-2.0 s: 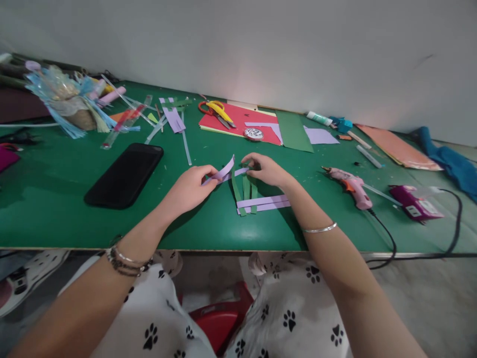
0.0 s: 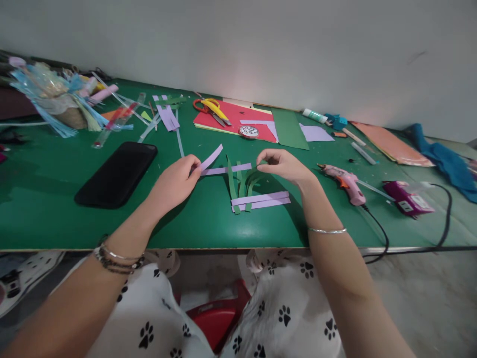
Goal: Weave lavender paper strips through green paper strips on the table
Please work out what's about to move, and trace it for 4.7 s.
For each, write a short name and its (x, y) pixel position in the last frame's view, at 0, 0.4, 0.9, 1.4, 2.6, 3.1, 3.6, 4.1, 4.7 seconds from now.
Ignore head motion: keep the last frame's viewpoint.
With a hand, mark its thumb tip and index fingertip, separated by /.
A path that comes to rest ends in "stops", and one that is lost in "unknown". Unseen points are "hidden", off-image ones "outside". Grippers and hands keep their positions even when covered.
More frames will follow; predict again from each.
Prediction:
folded lavender paper strip: (209, 168) (207, 169) (217, 172) (217, 174) (218, 175) (213, 174) (210, 173) stops
left hand: (201, 169)/(200, 173) (198, 171)/(197, 174) (209, 173)/(208, 177) (213, 177)/(211, 180) (211, 176)/(210, 179) (208, 172)/(207, 175) (203, 169)/(204, 172) stops
right hand: (257, 169)/(258, 168) (256, 167)/(257, 166) (249, 163)/(252, 166) (240, 159)/(239, 147) (249, 174)/(243, 164) (252, 170)/(245, 166) (251, 168)/(250, 171) (245, 173)/(245, 172) (240, 178)/(235, 171)

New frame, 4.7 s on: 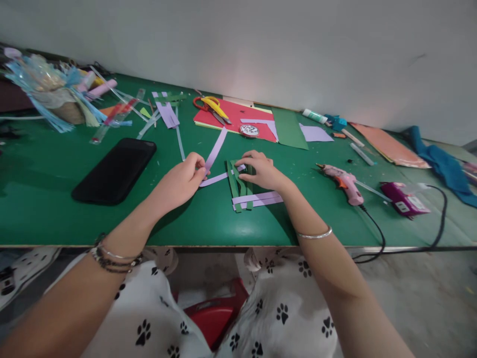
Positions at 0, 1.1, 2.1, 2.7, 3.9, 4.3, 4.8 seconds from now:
folded lavender paper strip: (209, 170) (214, 172) (215, 174) (217, 173) (230, 181) (233, 183) (225, 177)
left hand: (205, 168)/(202, 171) (210, 171)/(207, 175) (210, 172)/(206, 176) (211, 173)/(209, 176) (226, 183)/(230, 178) (227, 186)/(231, 174) (263, 243)/(262, 208)
right hand: (239, 177)/(234, 169) (234, 174)/(228, 177) (248, 171)/(241, 161) (246, 165)/(240, 159) (252, 174)/(246, 160) (256, 179)/(250, 167) (255, 182)/(248, 170)

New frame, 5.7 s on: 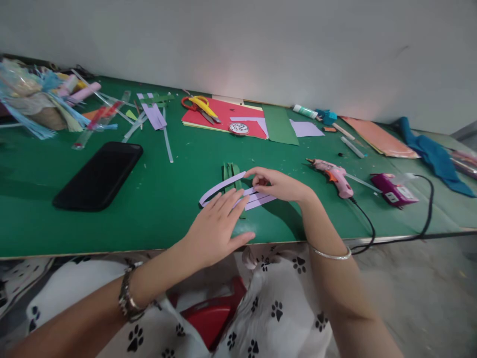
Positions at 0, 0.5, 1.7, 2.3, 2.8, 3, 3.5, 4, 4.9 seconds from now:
folded lavender paper strip: (221, 185) (223, 177) (223, 187) (230, 191) (229, 194) (228, 194) (233, 195) (235, 195) (237, 194)
left hand: (251, 231)/(247, 199) (250, 209)/(243, 192) (245, 247)/(241, 212) (224, 207)/(221, 185) (214, 193)/(215, 192) (211, 191)/(218, 186) (222, 196)/(225, 194) (228, 214)/(229, 190) (226, 214)/(225, 188)
right hand: (256, 188)/(244, 180) (260, 189)/(245, 184) (241, 181)/(228, 176) (243, 190)/(248, 196) (243, 191)/(244, 196) (244, 191)/(246, 197) (246, 191)/(251, 200) (246, 194)/(248, 199) (251, 192)/(255, 196)

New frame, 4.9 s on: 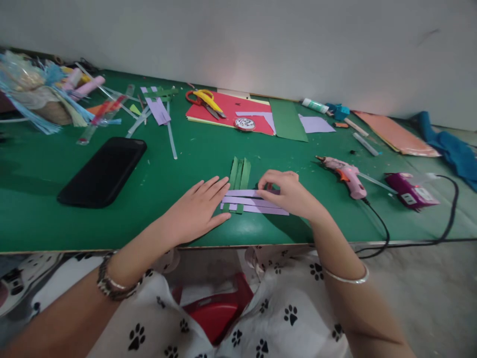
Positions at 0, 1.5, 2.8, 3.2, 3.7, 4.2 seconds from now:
folded lavender paper strip: (242, 193) (243, 192) (245, 195) (246, 193) (243, 182) (210, 159)
left hand: (231, 214)/(229, 186) (230, 214)/(230, 186) (234, 196)/(240, 190) (230, 194)/(235, 194) (239, 189)/(235, 189) (220, 176)/(216, 174)
right hand: (257, 191)/(261, 195) (257, 189)/(252, 184) (262, 201)/(254, 193) (263, 192)/(259, 197) (249, 175)/(249, 185) (250, 162)/(231, 155)

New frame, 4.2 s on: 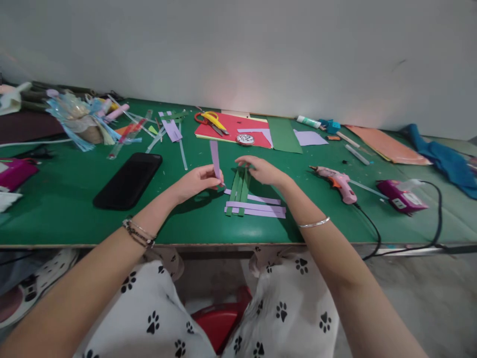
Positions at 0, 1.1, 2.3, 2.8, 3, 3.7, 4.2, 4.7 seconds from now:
folded lavender paper strip: (217, 169) (228, 167) (234, 187) (238, 179) (241, 177) (243, 175) (244, 171) (244, 169)
left hand: (224, 183)/(221, 182) (229, 182)/(224, 184) (235, 183)/(233, 190) (237, 178)/(241, 189) (239, 186)/(240, 192) (238, 185)/(241, 192) (238, 183)/(239, 189) (236, 177)/(236, 180)
right hand: (250, 172)/(234, 166) (239, 172)/(234, 175) (238, 181)/(236, 181) (232, 179)/(233, 174) (245, 161)/(241, 161) (246, 179)/(249, 175) (249, 170)/(248, 176) (252, 170)/(252, 172)

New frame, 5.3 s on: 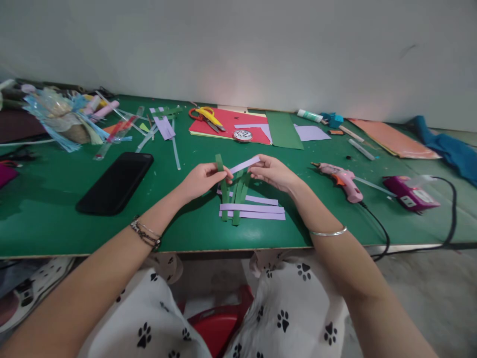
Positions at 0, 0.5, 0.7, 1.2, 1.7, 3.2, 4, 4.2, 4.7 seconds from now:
folded lavender paper strip: (241, 166) (237, 167) (236, 173) (249, 182) (248, 190) (253, 193) (254, 198) stops
left hand: (227, 173)/(230, 178) (227, 171)/(231, 176) (229, 176)/(234, 179) (236, 188)/(236, 191) (239, 187)/(235, 189) (240, 192)/(233, 194) stops
right hand: (248, 171)/(251, 166) (247, 175)/(251, 162) (248, 175)/(253, 165) (242, 169)/(248, 163) (246, 185)/(243, 181) (257, 187)/(252, 183) (249, 192)/(241, 189) (248, 185)/(241, 181) (257, 171)/(249, 167)

